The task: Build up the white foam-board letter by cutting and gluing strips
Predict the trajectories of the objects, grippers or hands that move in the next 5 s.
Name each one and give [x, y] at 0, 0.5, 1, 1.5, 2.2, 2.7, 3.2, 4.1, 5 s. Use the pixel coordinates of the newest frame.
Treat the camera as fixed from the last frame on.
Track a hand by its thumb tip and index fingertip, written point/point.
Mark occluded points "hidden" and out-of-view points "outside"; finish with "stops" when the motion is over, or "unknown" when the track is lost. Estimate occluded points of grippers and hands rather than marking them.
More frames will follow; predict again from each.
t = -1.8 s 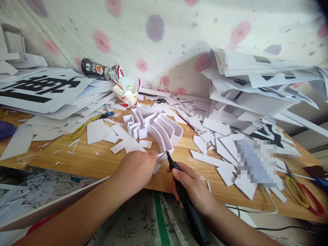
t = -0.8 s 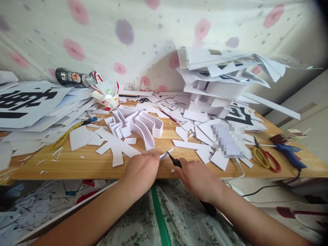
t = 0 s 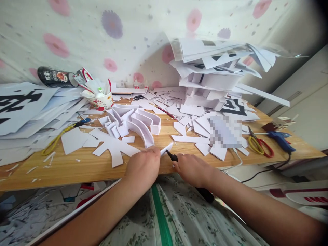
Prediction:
black utility knife: [190, 175] [189, 176] [195, 148] [185, 129] stops
blue hot glue gun: [281, 140] [281, 140] [281, 140] [281, 140] [281, 140] [278, 136] [312, 115] [164, 115] [170, 128]
small white foam-board rectangle: hidden hidden [162, 157] [161, 157] [175, 143] [168, 154] [168, 155] [135, 133] [139, 127]
long white foam-board strip: [92, 200] [92, 200] [111, 162] [93, 148] [69, 130] stops
branch-shaped white foam cutout: [114, 145] [114, 145] [136, 151] [113, 140] stops
left hand: [151, 156]/[154, 157] [151, 156]/[154, 158] [134, 146]/[131, 151] unknown
right hand: [174, 162]/[178, 165] [173, 163]/[177, 168] [179, 141]/[182, 143] [167, 160]/[160, 156] [177, 143]/[176, 139] [279, 138]/[285, 138] [298, 131]/[312, 123] [165, 129]/[159, 124] [159, 134]/[161, 137]

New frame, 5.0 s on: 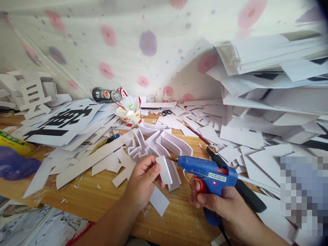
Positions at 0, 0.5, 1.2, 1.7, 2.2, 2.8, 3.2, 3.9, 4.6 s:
blue hot glue gun: [210, 174] [211, 177] [210, 177] [210, 177] [210, 179] [207, 182] [204, 183] [229, 182] [242, 186]
small white foam-board rectangle: [164, 170] [165, 172] [163, 171] [163, 173] [161, 170] [157, 167] [154, 164] [183, 212] outside
left hand: [162, 165]/[162, 172] [161, 165]/[162, 174] [160, 165]/[160, 173] [159, 165]/[160, 175] [159, 163]/[158, 171] [156, 160]/[153, 168] [154, 158]/[151, 164] [175, 196]/[183, 186] outside
right hand: [195, 194]/[195, 192] [193, 196]/[195, 193] [194, 197]/[197, 196] [194, 196]/[197, 196] [195, 198]/[196, 197] [196, 202]/[203, 205] [199, 206]/[207, 207] [217, 187]/[202, 178] unknown

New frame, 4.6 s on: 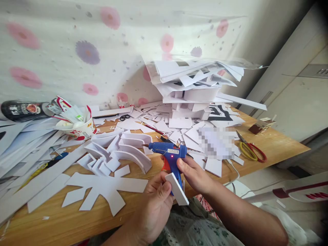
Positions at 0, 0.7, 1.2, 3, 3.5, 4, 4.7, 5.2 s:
blue hot glue gun: [163, 146] [170, 147] [170, 147] [167, 134] [165, 135] [167, 141] [165, 150] [165, 151]
small white foam-board rectangle: [177, 189] [177, 180] [178, 182] hidden [118, 147] [130, 149] [130, 154] [130, 155]
left hand: [169, 182]/[170, 180] [172, 174]/[171, 178] [172, 176]/[171, 181] unknown

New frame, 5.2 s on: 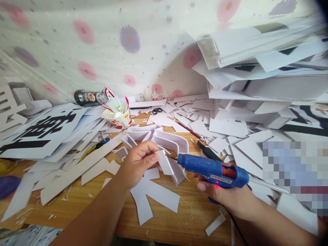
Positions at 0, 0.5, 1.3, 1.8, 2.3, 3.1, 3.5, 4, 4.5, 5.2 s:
blue hot glue gun: [214, 172] [213, 169] [214, 170] [210, 172] [210, 175] [214, 167] [209, 170] [208, 174] [212, 171] [213, 172]
small white foam-board rectangle: [165, 163] [166, 164] [169, 178] [166, 174] [165, 172] [169, 174] [165, 166] [162, 162] [161, 162] [162, 166]
left hand: [159, 156]/[159, 158] [161, 157]/[160, 160] [168, 163]/[166, 168] [165, 161]/[165, 165] [165, 161]/[163, 165] [168, 161]/[166, 165] [164, 156]/[162, 159] [162, 153]/[158, 159] [160, 153]/[158, 159] [157, 156]/[156, 157]
right hand: [196, 183]/[202, 188] [195, 183]/[200, 186] [202, 191]/[202, 197] [199, 196]/[201, 201] [198, 199]/[203, 202] [200, 186]/[201, 191] [197, 195]/[201, 198] [196, 200]/[202, 203] [202, 197]/[203, 199] [198, 192]/[196, 188]

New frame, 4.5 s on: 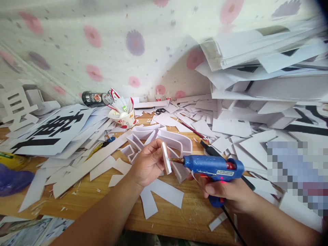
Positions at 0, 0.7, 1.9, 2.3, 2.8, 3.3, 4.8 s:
blue hot glue gun: [215, 168] [217, 169] [219, 170] [219, 171] [218, 175] [215, 177] [217, 179]
small white foam-board rectangle: [167, 158] [167, 161] [168, 169] [168, 167] [164, 162] [161, 159] [160, 154]
left hand: [166, 149]/[164, 155] [163, 152]/[161, 153] [165, 157]/[164, 159] [165, 155]/[164, 158] [160, 152]/[159, 155] [157, 149]/[157, 152] [157, 146]/[156, 149]
right hand: [205, 191]/[206, 194] [202, 187]/[200, 184] [201, 183]/[206, 184] [201, 185]/[216, 189] [203, 188]/[217, 189] [200, 191]/[210, 195] [198, 189]/[206, 201]

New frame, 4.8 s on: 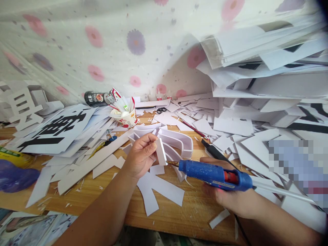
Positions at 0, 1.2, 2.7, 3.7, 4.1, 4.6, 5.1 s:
blue hot glue gun: [217, 176] [225, 169] [224, 168] [239, 144] [250, 141] [243, 153] [221, 183]
small white foam-board rectangle: [161, 152] [165, 143] [164, 143] [166, 141] [184, 164] [172, 146] [173, 135]
left hand: [157, 144]/[157, 147] [162, 145]/[159, 143] [161, 147]/[160, 145] [160, 143]/[158, 144] [174, 162]/[175, 164] [164, 149]/[160, 155] [165, 143]/[165, 143]
right hand: [198, 186]/[206, 198] [202, 177]/[204, 180] [204, 173]/[208, 173] [216, 151]/[223, 155] [225, 147]/[230, 150] [222, 162]/[224, 164] [208, 188]/[215, 194]

